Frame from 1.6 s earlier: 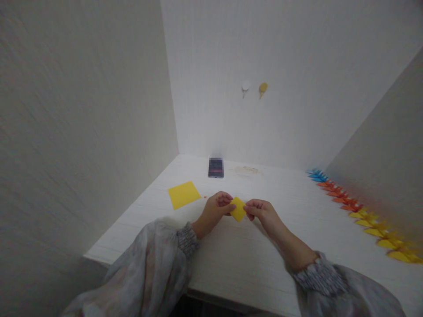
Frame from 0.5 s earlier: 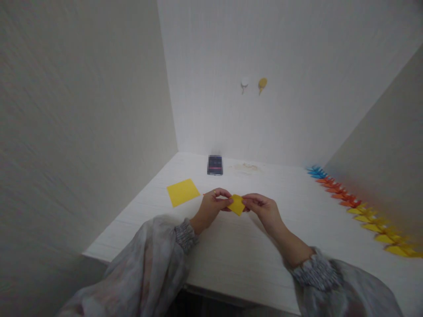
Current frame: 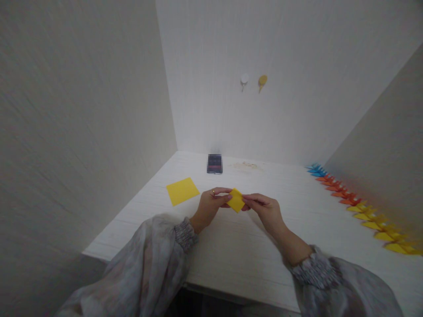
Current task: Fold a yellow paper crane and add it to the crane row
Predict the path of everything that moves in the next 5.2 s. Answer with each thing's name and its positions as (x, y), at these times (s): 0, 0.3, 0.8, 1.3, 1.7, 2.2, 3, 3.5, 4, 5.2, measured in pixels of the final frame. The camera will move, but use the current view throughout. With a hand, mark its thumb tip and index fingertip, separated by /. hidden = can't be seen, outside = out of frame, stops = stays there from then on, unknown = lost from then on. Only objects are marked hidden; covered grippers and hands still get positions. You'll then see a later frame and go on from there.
folded yellow origami paper: (236, 201) (236, 203) (235, 209) (236, 209) (237, 211) stops
left hand: (232, 196)/(232, 191) (233, 199)/(234, 195) (237, 204)/(235, 200) (234, 206)/(234, 203) (236, 206)/(237, 201) (235, 207)/(237, 205) (238, 208)/(235, 203) stops
right hand: (245, 200)/(242, 197) (245, 203)/(243, 201) (242, 207)/(240, 202) (246, 206)/(244, 204) (247, 206)/(246, 205) (248, 206)/(247, 205) (241, 205)/(243, 205) (242, 202)/(240, 207) (245, 206)/(241, 201) (239, 205)/(239, 208)

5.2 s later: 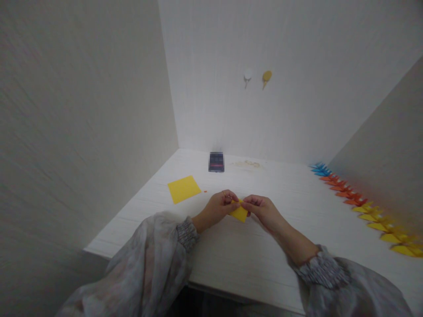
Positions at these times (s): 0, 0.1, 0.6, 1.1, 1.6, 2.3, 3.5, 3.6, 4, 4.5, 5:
folded yellow origami paper: (239, 211) (239, 212) (239, 209) (238, 207) stops
left hand: (242, 205)/(237, 201) (241, 204)/(237, 201) (239, 203)/(234, 194) (239, 205)/(233, 195) (236, 198)/(236, 200) stops
right hand: (242, 203)/(242, 206) (241, 203)/(241, 207) (242, 202)/(242, 207) (242, 200)/(241, 201) (242, 201)/(240, 198) (241, 202)/(245, 195) (243, 203)/(240, 197) (243, 204)/(240, 198) (244, 206)/(241, 203) stops

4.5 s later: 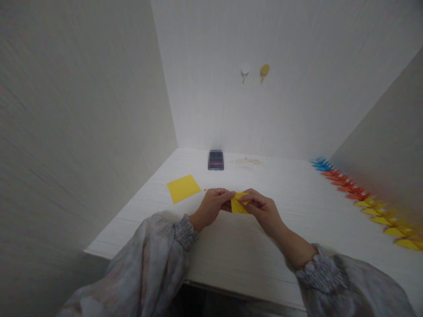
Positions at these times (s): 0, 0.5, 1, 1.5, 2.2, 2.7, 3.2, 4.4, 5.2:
right hand: (243, 203)/(240, 203) (242, 202)/(238, 201) (240, 202)/(238, 200) (241, 201)/(238, 190) (240, 198)/(239, 204) (245, 193)/(243, 201) (239, 199)/(238, 202) (239, 201)/(236, 200) (240, 203)/(242, 201)

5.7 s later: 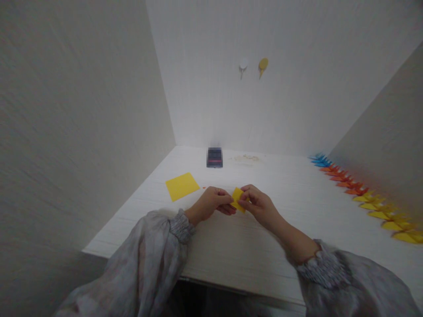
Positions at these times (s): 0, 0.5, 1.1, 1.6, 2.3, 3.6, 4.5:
folded yellow origami paper: (238, 199) (239, 200) (240, 200) (241, 199) (242, 196) (236, 205) (234, 209)
left hand: (235, 200)/(234, 203) (235, 202)/(236, 203) (238, 202)/(235, 205) (238, 198)/(235, 201) (230, 186)/(230, 190) (237, 199)/(232, 194) (236, 204)/(232, 198)
right hand: (240, 201)/(242, 203) (240, 202)/(243, 204) (240, 202)/(244, 202) (244, 197)/(246, 188) (246, 195)/(250, 183) (239, 199)/(238, 197) (236, 203)/(236, 204)

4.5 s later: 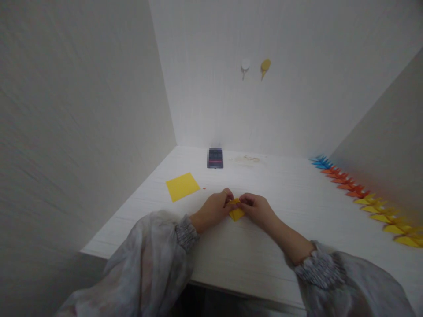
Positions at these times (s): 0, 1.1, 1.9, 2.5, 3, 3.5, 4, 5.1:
left hand: (238, 205)/(233, 199) (239, 228)/(239, 220) (242, 234)/(241, 216) (233, 216)/(238, 211) (235, 217)/(235, 210) (235, 217)/(232, 208) (237, 217)/(233, 208) (239, 192)/(237, 198)
right hand: (237, 204)/(238, 205) (236, 204)/(237, 205) (239, 210)/(232, 211) (243, 219)/(234, 218) (244, 217)/(236, 216) (244, 217)/(239, 215) (248, 216)/(242, 216) (244, 195)/(243, 193)

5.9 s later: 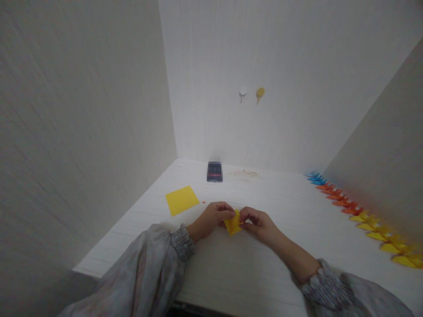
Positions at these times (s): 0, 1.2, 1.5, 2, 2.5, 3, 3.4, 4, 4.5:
right hand: (240, 224)/(241, 223) (240, 225)/(239, 224) (244, 226)/(236, 224) (242, 228)/(238, 231) (245, 219)/(245, 223) (240, 222)/(238, 221) (238, 220)/(237, 218) (238, 213)/(238, 217) (239, 214)/(241, 220)

